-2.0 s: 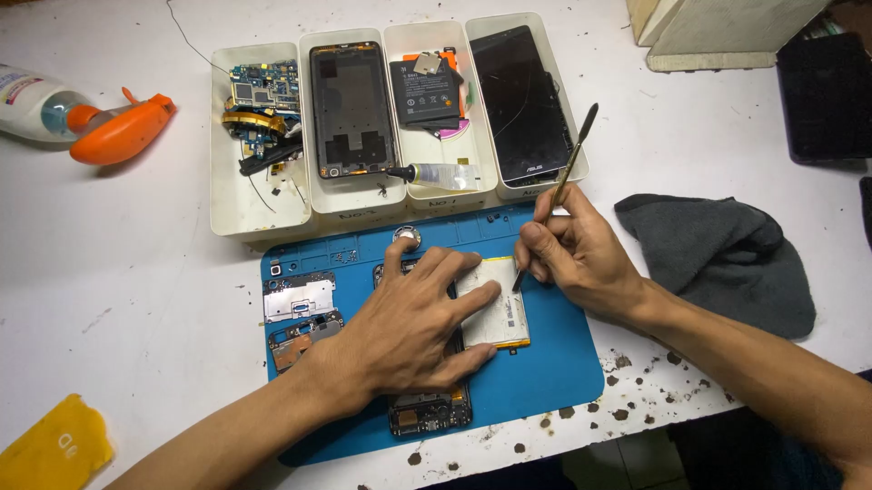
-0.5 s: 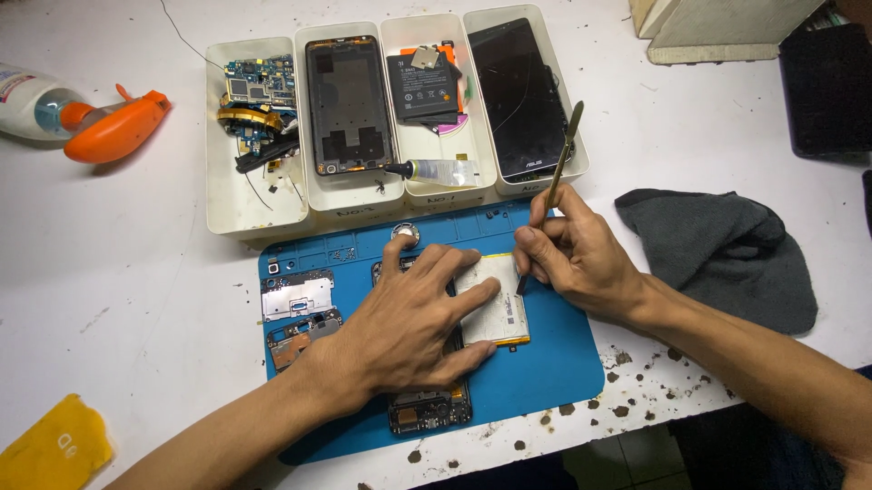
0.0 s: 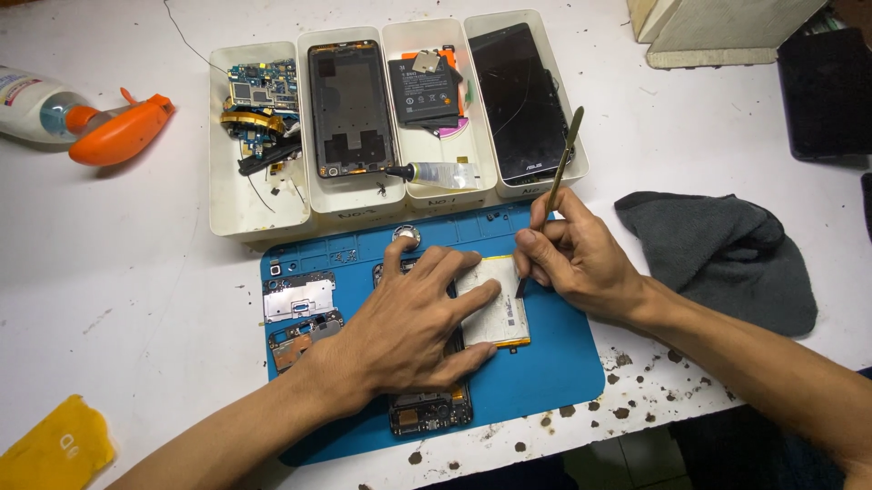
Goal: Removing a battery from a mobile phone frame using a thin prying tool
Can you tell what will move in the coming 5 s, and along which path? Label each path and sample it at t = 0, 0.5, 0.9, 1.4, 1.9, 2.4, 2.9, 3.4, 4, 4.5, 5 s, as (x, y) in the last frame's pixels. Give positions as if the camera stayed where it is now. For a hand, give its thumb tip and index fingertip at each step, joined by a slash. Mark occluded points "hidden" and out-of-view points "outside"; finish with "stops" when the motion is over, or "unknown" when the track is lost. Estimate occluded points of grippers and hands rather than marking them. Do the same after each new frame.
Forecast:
thin metal prying tool: (550, 203) (562, 189) (555, 193) (548, 203) (551, 195) (555, 190) (555, 191) (614, 151) (571, 180) (583, 172) (564, 183)
left hand: (489, 347)/(495, 287) (488, 346)/(496, 288) (487, 347)/(495, 289) (488, 346)/(496, 288) (491, 352)/(489, 293) (491, 352)/(489, 293) (493, 354)/(493, 289) (453, 297)/(440, 293) (368, 437)/(365, 425) (448, 430)/(441, 402) (477, 350)/(466, 277)
right hand: (520, 234)/(522, 227) (532, 214)/(533, 209) (524, 223)/(527, 217) (518, 236)/(521, 228) (517, 226)/(532, 221) (520, 216)/(535, 214) (529, 217)/(534, 215) (587, 175)/(587, 160) (540, 227)/(541, 198) (556, 206)/(553, 187) (541, 207)/(539, 201)

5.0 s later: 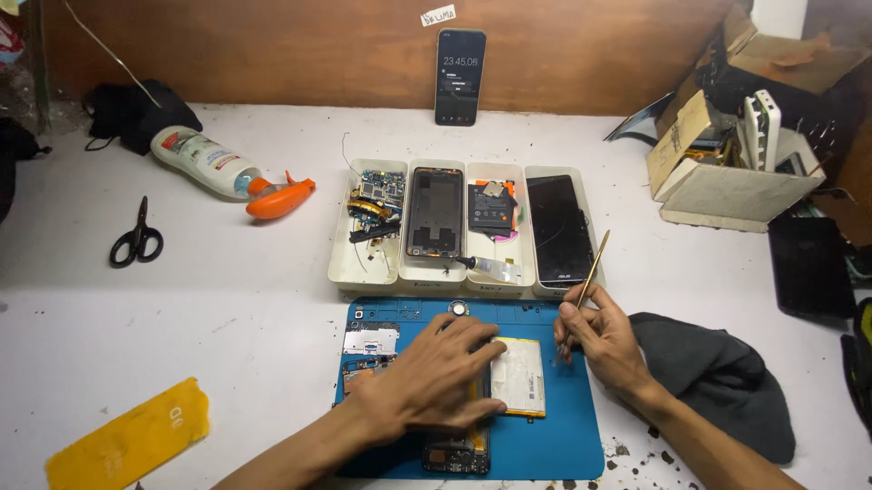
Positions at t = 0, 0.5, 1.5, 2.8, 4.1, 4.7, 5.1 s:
thin metal prying tool: (583, 294) (581, 299) (582, 284) (599, 304) (579, 304) (581, 302) (575, 296)
left hand: (501, 409)/(500, 350) (510, 418)/(509, 349) (517, 407)/(508, 342) (510, 391)/(492, 370) (507, 412)/(507, 368) (506, 410)/(507, 372) (506, 403)/(505, 365)
right hand: (564, 308)/(563, 304) (560, 312)/(560, 307) (551, 306)/(560, 294) (585, 297)/(577, 302) (555, 320)/(546, 304) (561, 313)/(553, 301) (554, 308)/(546, 302)

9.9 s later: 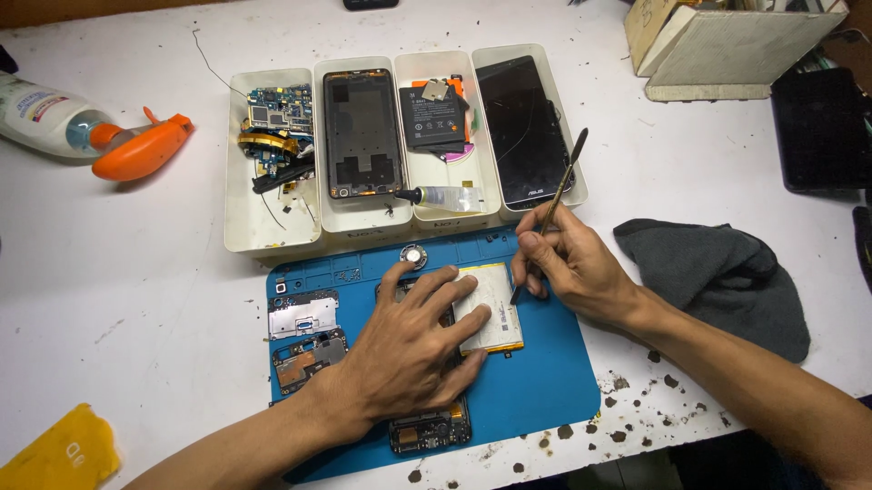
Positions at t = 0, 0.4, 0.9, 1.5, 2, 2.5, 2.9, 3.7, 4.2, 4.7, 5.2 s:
thin metal prying tool: (549, 215) (549, 213) (548, 217) (550, 216) (553, 214) (557, 216) (555, 213) (586, 192) (544, 216) stops
right hand: (522, 238)/(520, 238) (521, 234)/(521, 234) (519, 238)/(520, 241) (520, 240)/(520, 239) (523, 239)/(524, 237) (525, 238)/(527, 238) (525, 233)/(526, 234) (559, 212)/(550, 210) (516, 236)/(515, 240) stops

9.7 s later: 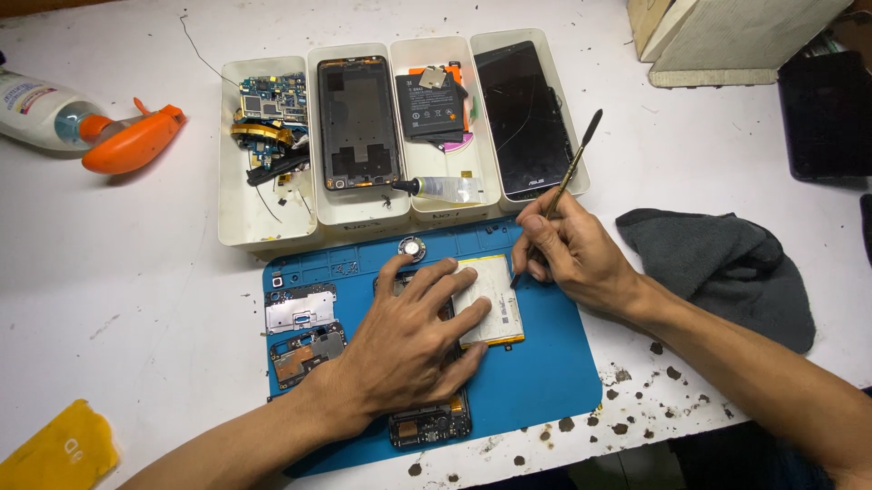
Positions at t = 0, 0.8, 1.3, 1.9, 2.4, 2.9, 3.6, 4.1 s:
thin metal prying tool: (557, 199) (552, 202) (549, 203) (544, 208) (546, 205) (542, 207) (547, 208) (553, 203)
right hand: (524, 222)/(522, 225) (522, 227)/(519, 230) (518, 227)/(519, 232) (514, 231)/(516, 240) (516, 228)/(518, 235) (510, 234)/(512, 242) (516, 234)/(515, 240) (522, 231)/(518, 234)

